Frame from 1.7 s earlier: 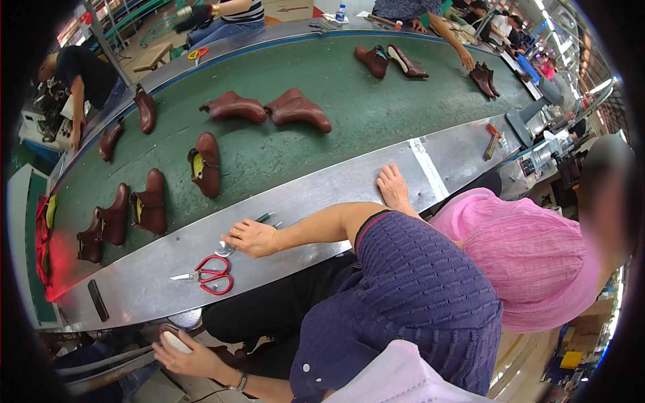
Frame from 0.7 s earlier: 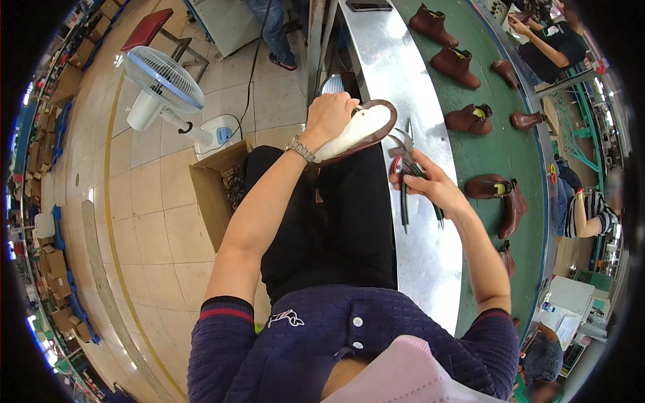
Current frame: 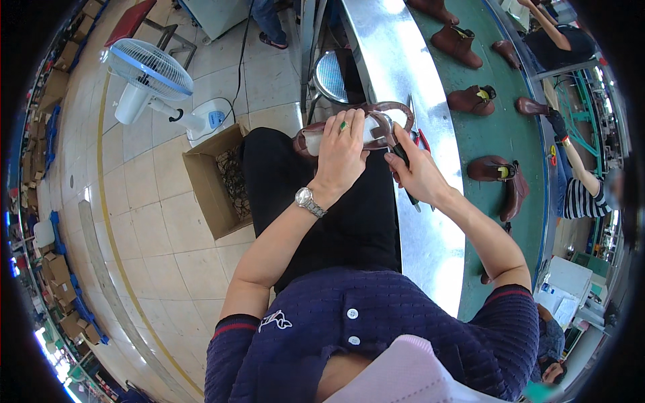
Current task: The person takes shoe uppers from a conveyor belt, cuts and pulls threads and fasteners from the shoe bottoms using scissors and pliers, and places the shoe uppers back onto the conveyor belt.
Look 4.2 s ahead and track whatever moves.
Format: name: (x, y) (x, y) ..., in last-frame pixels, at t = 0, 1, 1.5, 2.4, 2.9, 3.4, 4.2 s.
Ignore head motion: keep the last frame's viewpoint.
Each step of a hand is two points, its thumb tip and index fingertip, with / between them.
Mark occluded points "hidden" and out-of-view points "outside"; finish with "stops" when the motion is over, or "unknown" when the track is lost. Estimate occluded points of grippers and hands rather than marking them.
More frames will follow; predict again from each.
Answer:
brown leather boot upper with white insole: (358, 131) (353, 130) (349, 131) (349, 126) (345, 124) (344, 123) (290, 165)
green-handled pliers: (397, 151) (413, 111) (390, 128) (377, 111) (350, 122) (342, 110) (344, 169)
left hand: (362, 150)/(361, 109) (364, 147)/(364, 119) (364, 146)/(365, 121) (346, 144)/(346, 115) (327, 146)/(324, 112) (327, 147)/(316, 114) (280, 154)/(273, 161)
right hand: (389, 159)/(391, 127) (400, 128)/(403, 80) (397, 139)/(379, 94) (377, 133)/(364, 83) (362, 137)/(344, 92) (344, 139)/(333, 88) (350, 185)/(340, 150)

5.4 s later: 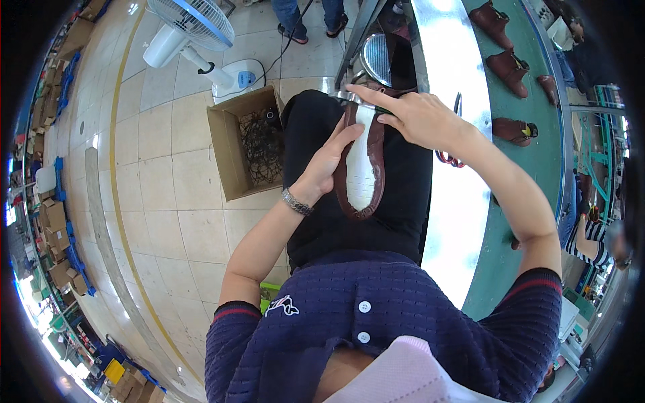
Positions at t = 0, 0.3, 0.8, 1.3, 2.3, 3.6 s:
brown leather boot upper with white insole: (361, 156) (359, 155) (353, 153) (357, 151) (356, 141) (383, 87)
green-handled pliers: (375, 105) (368, 111) (352, 115) (355, 124) (359, 177) (460, 170)
left hand: (359, 127)/(361, 113) (359, 127)/(358, 112) (359, 136)/(355, 115) (345, 141)/(349, 125) (357, 191)/(363, 185) (398, 156)/(384, 67)
right hand: (376, 114)/(346, 79) (382, 127)/(348, 97) (377, 135)/(343, 97) (378, 144)/(341, 107) (385, 185)/(330, 173) (447, 177)/(469, 153)

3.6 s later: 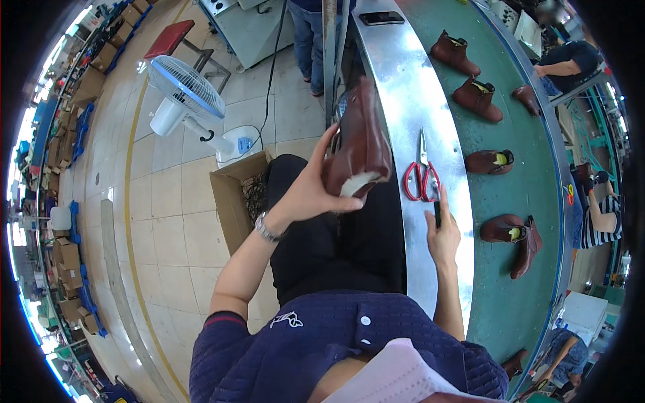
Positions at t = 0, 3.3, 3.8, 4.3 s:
brown leather boot upper with white insole: (358, 141) (518, 203) stops
green-handled pliers: (436, 205) (437, 224) stops

